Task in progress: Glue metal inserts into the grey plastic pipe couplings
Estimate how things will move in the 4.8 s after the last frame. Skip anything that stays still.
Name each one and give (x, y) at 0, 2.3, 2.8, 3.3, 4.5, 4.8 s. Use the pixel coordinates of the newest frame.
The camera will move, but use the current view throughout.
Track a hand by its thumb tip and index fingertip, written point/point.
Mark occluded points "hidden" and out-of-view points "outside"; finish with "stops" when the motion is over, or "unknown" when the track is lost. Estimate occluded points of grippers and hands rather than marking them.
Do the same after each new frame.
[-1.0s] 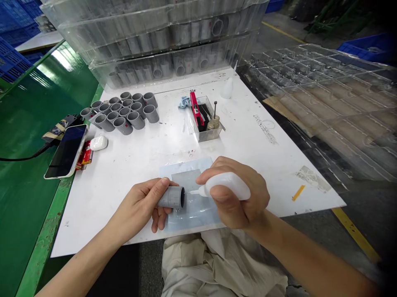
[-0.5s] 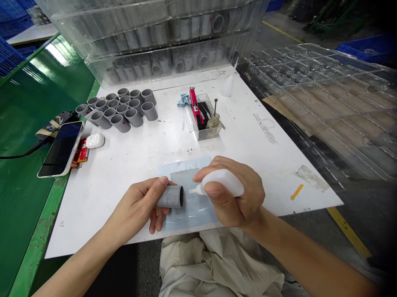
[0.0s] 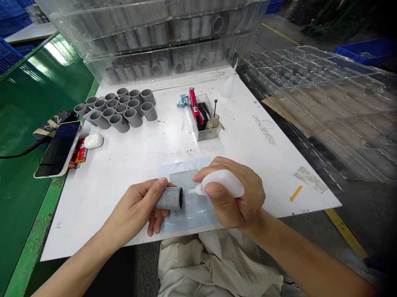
white glue squeeze bottle: (221, 184) hidden hidden (241, 227) (245, 207) (245, 204)
left hand: (170, 177)/(174, 194) (166, 184)/(175, 193) (165, 185)/(175, 193) (165, 186)/(175, 193) (171, 205)/(175, 188) (169, 207)/(173, 188)

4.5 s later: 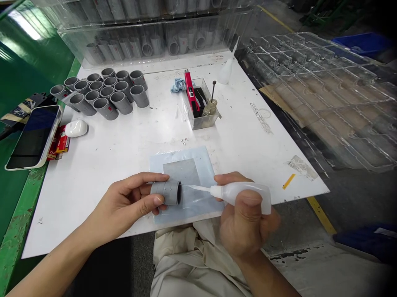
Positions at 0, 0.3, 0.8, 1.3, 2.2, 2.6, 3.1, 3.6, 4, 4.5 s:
left hand: (165, 195)/(169, 178) (163, 197)/(167, 178) (164, 200)/(166, 179) (164, 200)/(167, 180) (167, 204)/(172, 179) (165, 204)/(170, 178) (164, 205)/(170, 179) (163, 204)/(169, 181) (163, 206)/(165, 191) (163, 207)/(163, 192)
right hand: (247, 189)/(218, 184) (244, 185)/(216, 185) (246, 189)/(217, 186) (242, 185)/(216, 188) (253, 189)/(220, 184) (246, 183)/(219, 181) (243, 186)/(216, 188) (244, 193)/(218, 193) (246, 192)/(217, 192) (237, 193)/(214, 191)

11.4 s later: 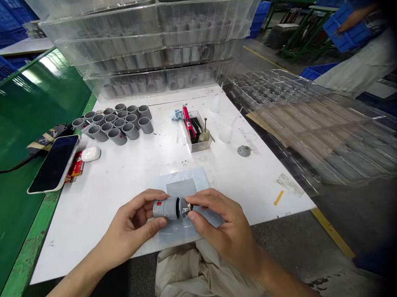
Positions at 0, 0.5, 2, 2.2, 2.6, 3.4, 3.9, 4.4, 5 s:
grey plastic pipe coupling: (166, 208) (167, 209) (175, 202) (175, 200) (175, 197) (173, 194) (179, 205) stops
round metal insert: (185, 207) (182, 208) (176, 200) (176, 200) (175, 197) (174, 195) hidden hidden hidden
thin metal rod tool: (205, 125) (205, 125) (205, 125) (205, 126) (200, 163) (209, 154) (205, 124) (232, 186) (195, 195)
left hand: (166, 215)/(167, 197) (166, 216)/(168, 198) (174, 206)/(175, 179) (174, 208)/(170, 174) (173, 206)/(168, 172) (172, 202)/(166, 170) (173, 214)/(175, 183) (173, 215)/(178, 183) (173, 215)/(176, 180)
right hand: (193, 213)/(185, 201) (190, 213)/(182, 202) (211, 136)/(211, 132) (205, 125)/(206, 125) (208, 158)/(203, 152) (214, 151)/(211, 144) (207, 125)/(207, 128) (219, 193)/(217, 186) (202, 193)/(197, 194)

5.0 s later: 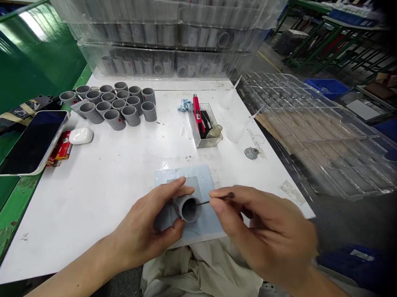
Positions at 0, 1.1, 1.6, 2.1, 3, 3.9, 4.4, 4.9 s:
grey plastic pipe coupling: (187, 207) (159, 204) hidden hidden hidden hidden hidden hidden
white glue squeeze bottle: (235, 130) (237, 137) (275, 133) (230, 162) (244, 171) (245, 203) (246, 226) (246, 223)
thin metal rod tool: (212, 200) (227, 119) stops
grey plastic pipe coupling: (115, 119) (115, 119) (115, 119) (115, 119) (173, 198) (175, 211) stops
left hand: (174, 215)/(185, 178) (147, 204)/(169, 180) unknown
right hand: (218, 198)/(215, 199) (238, 131)/(240, 131) (261, 123)/(263, 122) (223, 165)/(224, 164) (236, 176)/(232, 152) unknown

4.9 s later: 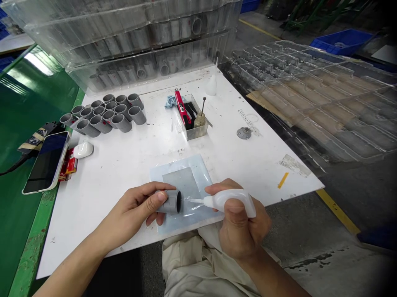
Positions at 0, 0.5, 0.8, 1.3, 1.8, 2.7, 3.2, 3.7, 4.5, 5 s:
white glue squeeze bottle: (233, 201) (233, 199) (235, 200) (249, 209) (237, 203) (234, 204) (232, 204) (234, 199) (236, 191) (232, 191)
left hand: (167, 189)/(175, 191) (168, 190)/(176, 192) (168, 192)/(176, 193) (169, 209)/(171, 185) (170, 212)/(171, 190) (170, 210)/(172, 190) (169, 210)/(171, 190) (170, 211)/(171, 189) (167, 209)/(166, 198) (166, 212)/(166, 200)
right hand: (228, 198)/(210, 193) (230, 196)/(210, 189) (233, 198)/(212, 187) (260, 209)/(221, 195) (235, 202)/(212, 191) unknown

